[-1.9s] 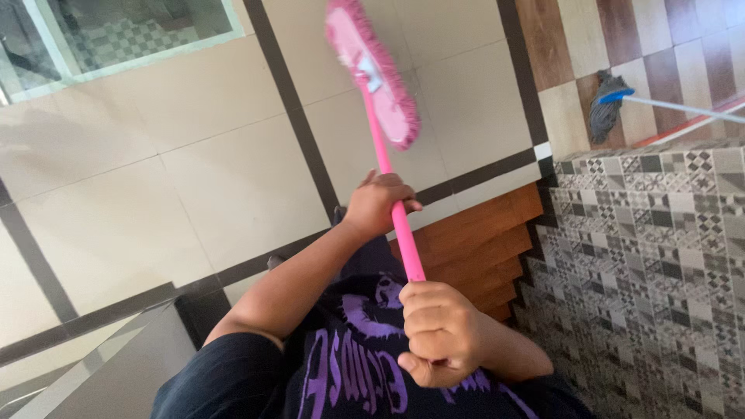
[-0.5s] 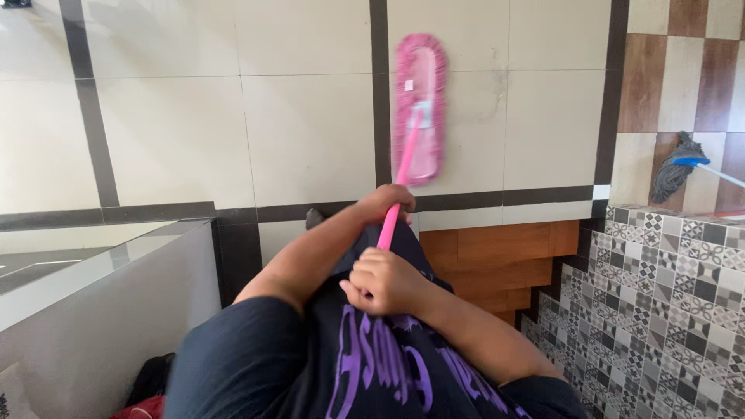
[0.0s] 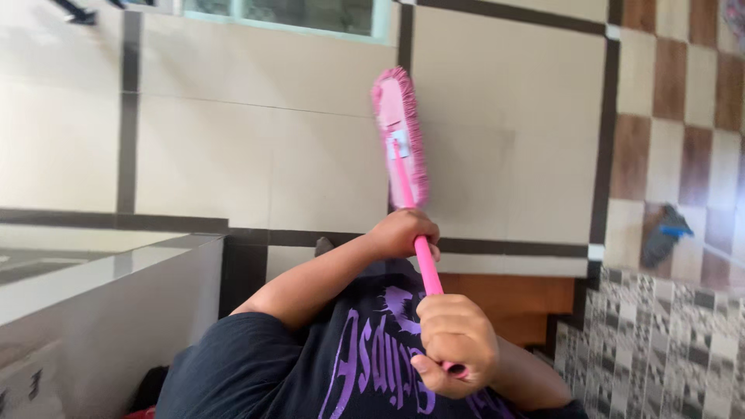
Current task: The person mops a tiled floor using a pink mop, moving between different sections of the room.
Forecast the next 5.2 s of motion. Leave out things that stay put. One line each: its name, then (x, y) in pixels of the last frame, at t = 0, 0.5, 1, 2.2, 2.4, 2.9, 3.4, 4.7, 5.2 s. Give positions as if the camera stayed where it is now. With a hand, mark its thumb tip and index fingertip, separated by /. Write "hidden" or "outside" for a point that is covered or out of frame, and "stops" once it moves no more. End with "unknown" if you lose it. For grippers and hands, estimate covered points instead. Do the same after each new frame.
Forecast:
pink flat mop: (398, 149) (116, 152) (67, 138) outside outside outside outside outside hidden
left hand: (437, 258)/(427, 244) (274, 190)/(257, 192) (204, 153)/(191, 153) (19, 74)/(16, 70) outside outside outside outside outside
right hand: (417, 354)/(445, 359) (290, 242)/(318, 238) (183, 135)/(203, 126) outside outside outside outside unknown

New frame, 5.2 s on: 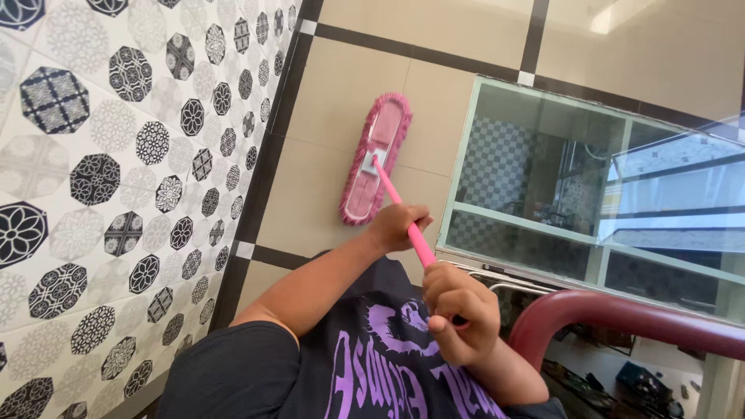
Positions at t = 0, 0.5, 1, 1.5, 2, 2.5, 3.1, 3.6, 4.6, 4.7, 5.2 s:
pink flat mop: (376, 163) (407, 122) (343, 43) (336, 81) (400, 81) (407, 76) (399, 85) outside (377, 53) (360, 89) (402, 12)
left hand: (429, 221)/(416, 224) (450, 206)/(434, 196) (405, 127)/(389, 131) (412, 108)/(405, 119) (449, 116)/(439, 122) (472, 91)/(462, 106) (500, 95)/(490, 106) outside (425, 72)/(423, 80) (406, 89)/(406, 96) outside/(479, 2)
right hand: (428, 321)/(439, 310) (391, 300)/(424, 293) (366, 115)/(390, 125) (421, 58)/(442, 71) (507, 73)/(520, 67) (541, 29)/(549, 47) (593, 5)/(607, 21) outside outside (464, 16)/outside outside

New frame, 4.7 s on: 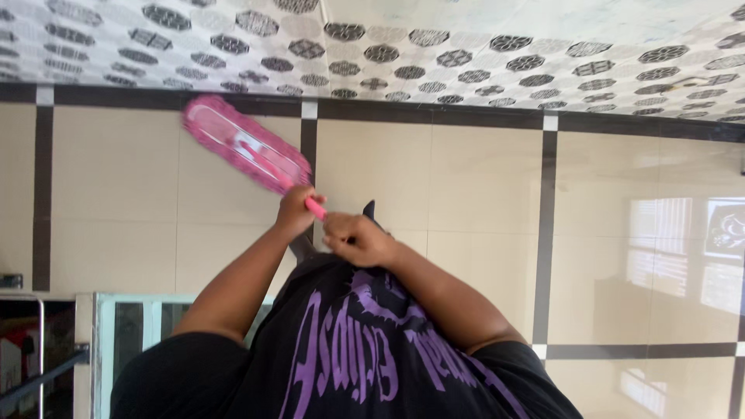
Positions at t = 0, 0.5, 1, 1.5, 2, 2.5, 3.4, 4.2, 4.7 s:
pink flat mop: (249, 147) (283, 170) (307, 171) (133, 169) (11, 198) (108, 180) outside outside outside
left hand: (324, 203)/(312, 205) (398, 273)/(379, 259) (370, 230)/(344, 238) (262, 197)/(246, 204) (212, 192)/(196, 209) (244, 184)/(234, 202) (174, 105)/(163, 112) (92, 132)/(74, 122) (117, 124)/(93, 111)
right hand: (323, 245)/(346, 247) (426, 345)/(440, 348) (280, 281)/(308, 277) (222, 236)/(233, 236) (153, 250)/(171, 245) (137, 231)/(166, 228) (116, 79)/(135, 82) (9, 119)/(26, 123) (49, 111)/(66, 115)

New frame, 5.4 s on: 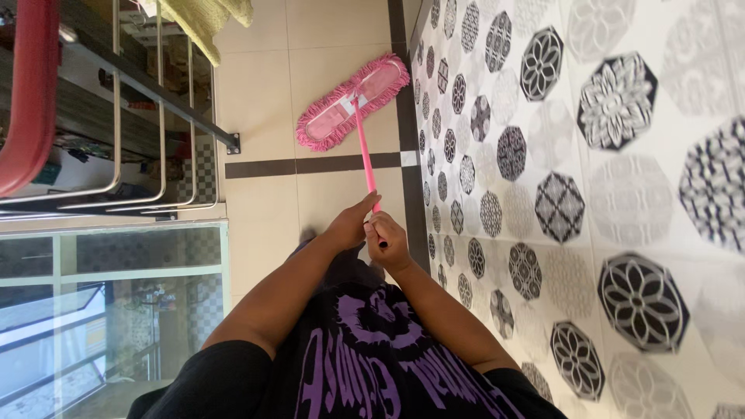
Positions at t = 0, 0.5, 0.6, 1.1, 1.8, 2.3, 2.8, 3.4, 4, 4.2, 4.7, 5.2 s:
pink flat mop: (355, 105) (357, 146) (353, 122) (350, 13) outside outside outside outside outside outside outside outside
left hand: (369, 223)/(378, 194) (386, 264)/(396, 237) (381, 242)/(392, 215) (375, 144)/(385, 119) (381, 12)/outside outside outside outside outside outside outside outside
right hand: (367, 223)/(372, 232) (385, 276)/(386, 284) (381, 244)/(380, 252) (372, 126)/(374, 137) outside outside outside outside outside outside outside outside

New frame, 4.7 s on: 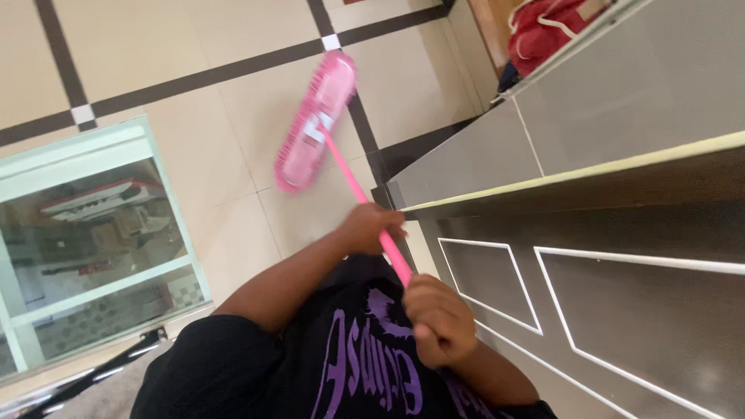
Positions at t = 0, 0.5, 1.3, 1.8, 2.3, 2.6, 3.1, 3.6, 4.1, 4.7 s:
pink flat mop: (321, 128) (342, 201) (252, 167) (262, 304) (224, 316) (227, 354) outside outside outside outside
left hand: (404, 236)/(391, 230) (395, 254)/(388, 250) (365, 204)/(340, 212) (328, 258)/(321, 260) (307, 223)/(305, 239) (319, 234)/(325, 251) (356, 343)/(366, 349) outside outside (355, 341)/(363, 342)
right hand: (418, 322)/(420, 324) (380, 285)/(386, 292) (402, 283)/(401, 275) (323, 272)/(337, 278) (282, 232)/(302, 235) (324, 294)/(330, 271) outside/(389, 394) outside outside outside/(390, 414)

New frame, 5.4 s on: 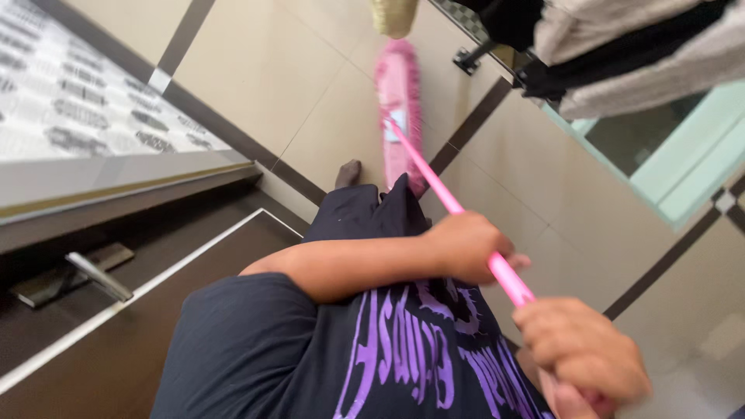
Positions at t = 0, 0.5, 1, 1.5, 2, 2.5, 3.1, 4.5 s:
pink flat mop: (395, 126) (214, 100) (323, 99) (526, 198) (635, 276) (494, 196) (480, 185) (637, 275)
left hand: (523, 270)/(488, 267) (332, 167)/(320, 162) (425, 195)/(432, 175) (527, 285)/(535, 285) (538, 364)/(546, 350) (450, 274)/(450, 265) (490, 253)/(490, 251) (532, 310)/(533, 306)
right hand: (545, 376)/(557, 373) (321, 201)/(335, 201) (444, 224)/(439, 229) (558, 302)/(550, 305) outside (460, 338)/(480, 360) (522, 303)/(535, 323) (605, 392)/outside

